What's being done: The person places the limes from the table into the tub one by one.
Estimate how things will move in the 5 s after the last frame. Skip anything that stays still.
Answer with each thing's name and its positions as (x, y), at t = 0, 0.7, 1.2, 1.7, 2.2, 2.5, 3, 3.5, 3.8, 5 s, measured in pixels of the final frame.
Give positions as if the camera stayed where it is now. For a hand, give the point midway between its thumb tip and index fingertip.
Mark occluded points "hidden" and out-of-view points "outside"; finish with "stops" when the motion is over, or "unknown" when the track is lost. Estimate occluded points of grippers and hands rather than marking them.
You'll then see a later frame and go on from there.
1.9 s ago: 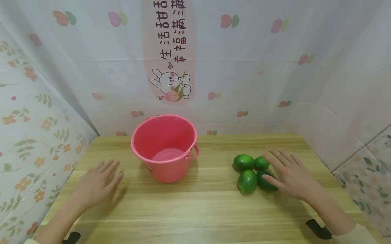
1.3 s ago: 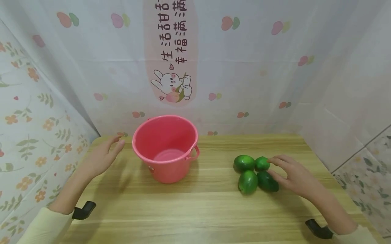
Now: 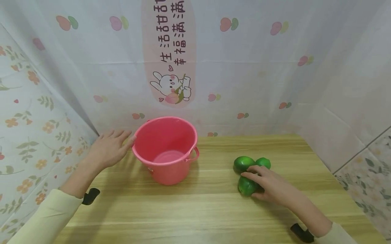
green lime: (247, 185) (246, 185) (249, 183) (250, 177) (251, 171) (248, 167) (245, 164) (243, 160) (240, 158) (230, 150)
right hand: (250, 186) (250, 186) (252, 185) (252, 179) (254, 172) (250, 169) (248, 166) (244, 161) (243, 159) (232, 152)

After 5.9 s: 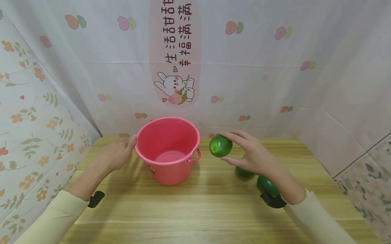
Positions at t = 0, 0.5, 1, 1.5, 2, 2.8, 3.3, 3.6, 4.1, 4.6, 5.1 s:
green lime: (221, 146) (212, 141) (203, 137) (195, 133) (187, 131) (165, 154) stops
right hand: (223, 147) (214, 144) (205, 140) (197, 135) (188, 134) (186, 135) (208, 134) (219, 137) (231, 146) (237, 161) (243, 169)

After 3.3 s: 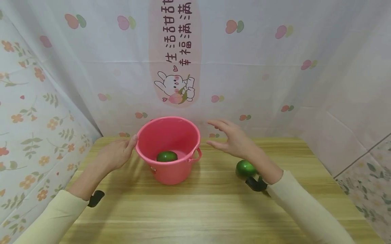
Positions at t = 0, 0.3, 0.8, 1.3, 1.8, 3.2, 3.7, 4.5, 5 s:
green lime: (246, 169) (246, 169) (246, 169) (246, 169) (246, 167) (241, 163) (239, 158) (237, 154) (232, 151)
right hand: (209, 134) (219, 137) (232, 146) (238, 161) (243, 169) (240, 164) (238, 160) (235, 156) (231, 153)

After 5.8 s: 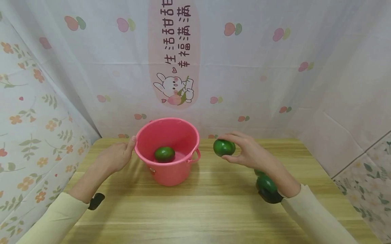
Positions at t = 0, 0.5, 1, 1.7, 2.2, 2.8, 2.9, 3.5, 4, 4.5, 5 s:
green lime: (224, 147) (221, 141) (217, 138) (209, 134) (203, 133) (193, 133) (191, 133) (182, 136) (164, 161) stops
right hand: (222, 150) (219, 144) (215, 141) (207, 138) (201, 137) (191, 136) (189, 136) (179, 140) (178, 142) (193, 140) (213, 139)

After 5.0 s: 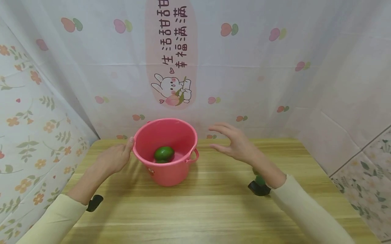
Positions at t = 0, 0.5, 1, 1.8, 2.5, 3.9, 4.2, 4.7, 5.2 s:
right hand: (211, 139) (227, 142) (238, 148) (253, 162) (262, 180) (262, 184) (261, 182) (259, 180) (256, 177)

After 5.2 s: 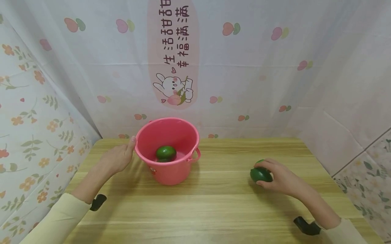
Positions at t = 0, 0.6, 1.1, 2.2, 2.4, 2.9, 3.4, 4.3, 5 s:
dark green lime: (261, 176) (256, 171) (251, 169) (240, 164) (238, 163) (237, 159) (233, 153) (224, 143) (213, 140)
right hand: (258, 177) (253, 172) (248, 170) (238, 165) (236, 165) (234, 161) (232, 154) (222, 145) (211, 141)

